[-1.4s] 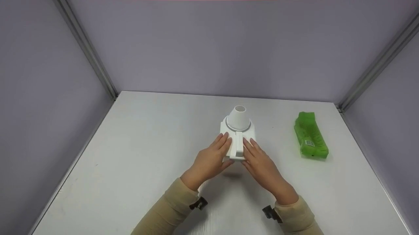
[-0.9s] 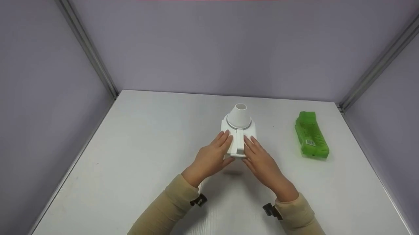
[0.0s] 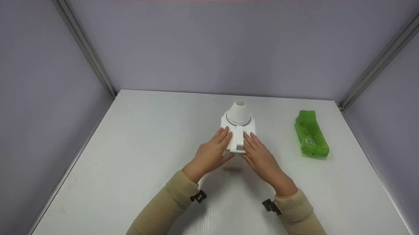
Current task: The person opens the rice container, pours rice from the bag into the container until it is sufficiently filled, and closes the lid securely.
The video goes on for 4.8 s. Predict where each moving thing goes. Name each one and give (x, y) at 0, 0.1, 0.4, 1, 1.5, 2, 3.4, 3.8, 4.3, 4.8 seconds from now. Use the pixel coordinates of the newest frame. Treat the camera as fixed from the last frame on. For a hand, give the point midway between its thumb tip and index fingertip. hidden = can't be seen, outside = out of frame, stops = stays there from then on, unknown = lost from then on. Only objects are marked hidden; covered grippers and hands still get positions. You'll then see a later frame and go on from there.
white rice container with cone-shaped cup on lid: (238, 132) (238, 132) (238, 131) (238, 129) (239, 129) (238, 129) (238, 126) stops
left hand: (231, 144) (231, 143) (231, 142) (231, 140) (231, 140) (231, 140) (231, 136) stops
right hand: (241, 147) (241, 147) (241, 146) (241, 143) (240, 143) (241, 142) (240, 139) (240, 138) stops

